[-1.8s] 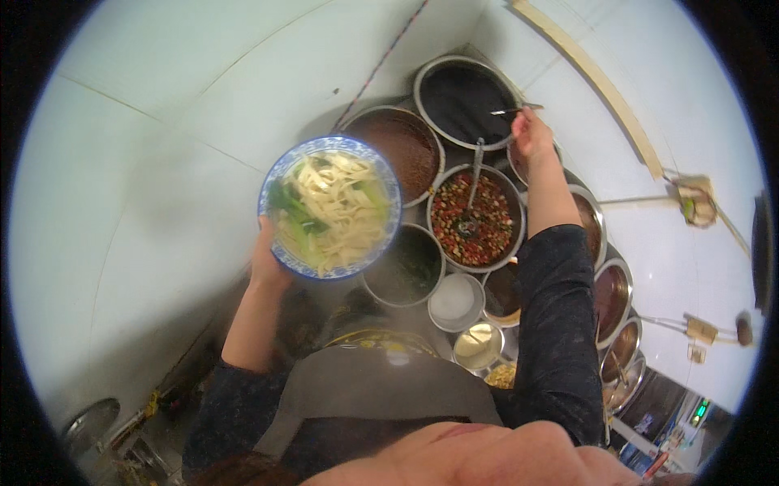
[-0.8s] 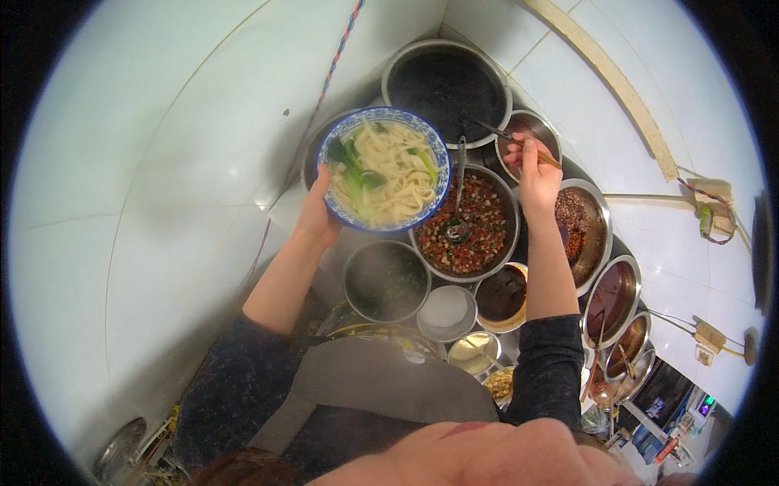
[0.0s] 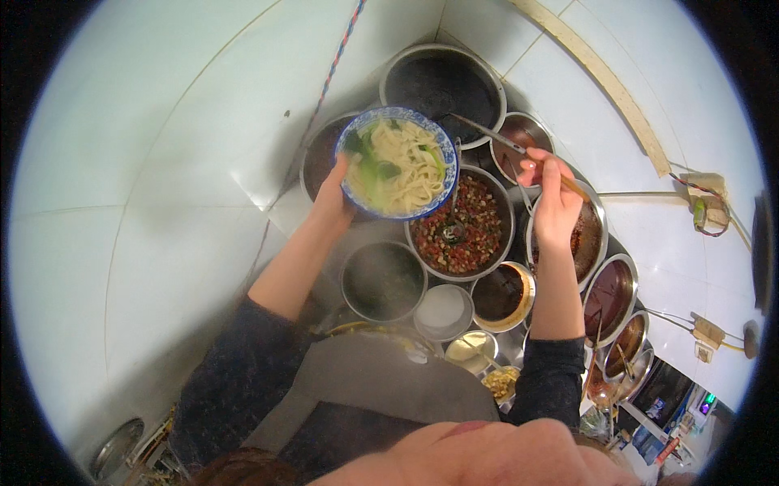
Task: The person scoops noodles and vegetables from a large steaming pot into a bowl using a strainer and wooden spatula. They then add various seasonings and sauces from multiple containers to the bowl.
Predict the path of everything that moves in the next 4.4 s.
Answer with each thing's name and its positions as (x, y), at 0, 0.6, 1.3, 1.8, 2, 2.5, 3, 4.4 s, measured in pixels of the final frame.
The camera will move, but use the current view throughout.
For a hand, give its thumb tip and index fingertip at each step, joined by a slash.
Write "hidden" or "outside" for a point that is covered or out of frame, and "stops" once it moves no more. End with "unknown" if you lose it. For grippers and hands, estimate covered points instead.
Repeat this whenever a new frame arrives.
blue and white bowl of noodles: (396, 163) (374, 201) (365, 277) (386, 278) (395, 277) (374, 281) (400, 263) (316, 314)
wooden-handled sauce ladle: (497, 136) (461, 130) stops
steel diced-vegetable ladle: (456, 194) (437, 156) (462, 267) (472, 267) (433, 297) (470, 249) (440, 290) hidden
left hand: (339, 156)/(364, 156) (312, 195)/(343, 189) (312, 269)/(338, 265) (339, 266)/(360, 263) (348, 263)/(369, 258) (326, 271)/(350, 268) (351, 249)/(374, 247) (279, 329)/(297, 311)
right hand: (547, 161)/(529, 154) (448, 142)/(450, 145) (467, 276)/(467, 264) (493, 298)/(483, 281) (455, 343)/(454, 329) (478, 269)/(475, 255) (453, 342)/(458, 324) (419, 303)/(408, 297)

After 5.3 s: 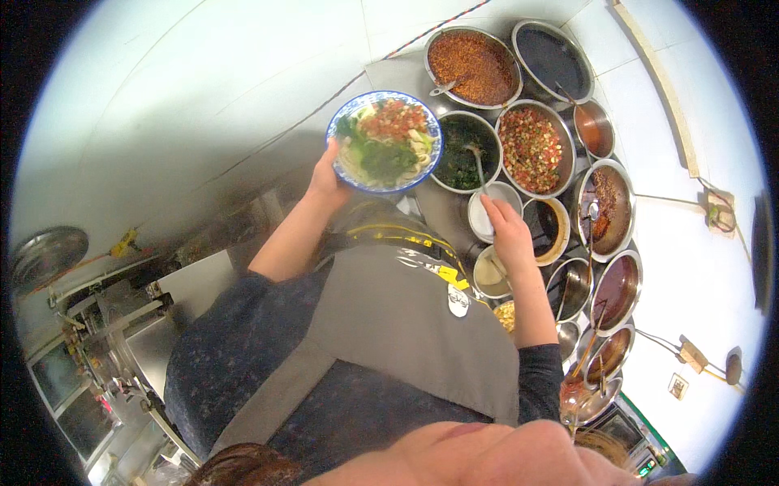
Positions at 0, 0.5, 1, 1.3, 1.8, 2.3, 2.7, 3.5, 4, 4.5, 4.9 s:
blue and white bowl of noodles: (383, 142) (368, 96) (385, 78) (388, 77) (390, 79) (390, 82) (389, 84) (387, 83) (395, 76) (462, 187) (506, 437)
long steel greens ladle: (480, 171) (466, 189) stops
steel chili sauce ladle: (444, 87) (447, 82) (486, 84) (481, 96) (488, 100) (505, 89) (498, 94) (422, 111) (468, 102) hidden hidden
left hand: (333, 138)/(359, 133) (331, 122)/(352, 121) (350, 106)/(371, 108) (350, 105)/(370, 107) (349, 105)/(369, 107) (349, 105)/(369, 108) (349, 106)/(369, 108) (350, 104)/(371, 106) (337, 101)/(354, 104) (385, 113)/(408, 123) (522, 357)/(517, 361)
right hand: (497, 216)/(486, 195) (443, 90)/(444, 84) (487, 106)/(488, 92) (492, 122)/(491, 109) (529, 111)/(519, 105) (529, 100)/(522, 97) (524, 100)/(513, 95) (451, 149)/(447, 130) (491, 126)/(484, 118) (499, 286)/(493, 285) (446, 425)/(444, 422)

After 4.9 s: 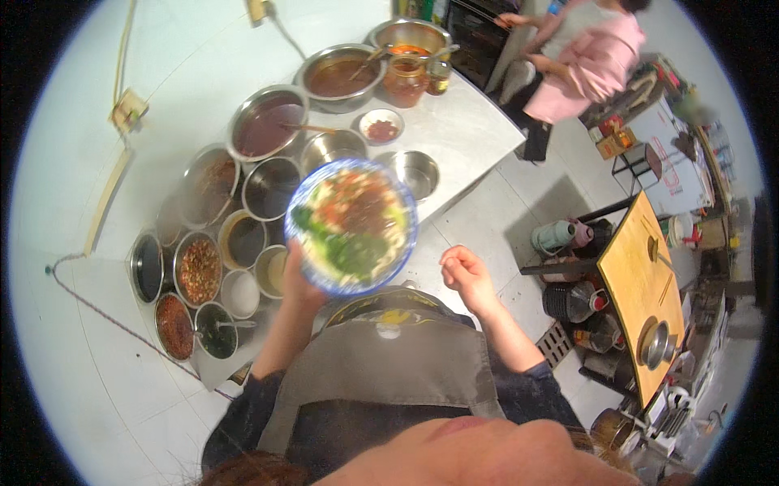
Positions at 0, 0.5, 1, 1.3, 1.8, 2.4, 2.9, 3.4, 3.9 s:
blue and white bowl of noodles: (351, 226) (501, 132) (496, 111) (476, 121) (516, 100) hidden hidden hidden hidden
beige towel: hidden hidden (642, 85) (642, 85) (642, 85) (642, 85) (639, 78) (650, 71) (651, 69)
left hand: (294, 238)/(321, 224) (453, 137)/(454, 142) (446, 133)/(447, 136) (427, 146)/(427, 151) (562, 115)/(561, 122) (646, 84)/(645, 84) (648, 83)/(647, 83) (655, 65)/(654, 67) (655, 62)/(655, 65)
right hand: (445, 260)/(442, 264) (537, 256)/(533, 258) (565, 203)/(565, 205) (586, 168)/(585, 171) (609, 105)/(609, 105) (645, 104)/(643, 106) (645, 84)/(645, 84) (652, 69)/(649, 69) (658, 71)/(658, 73)

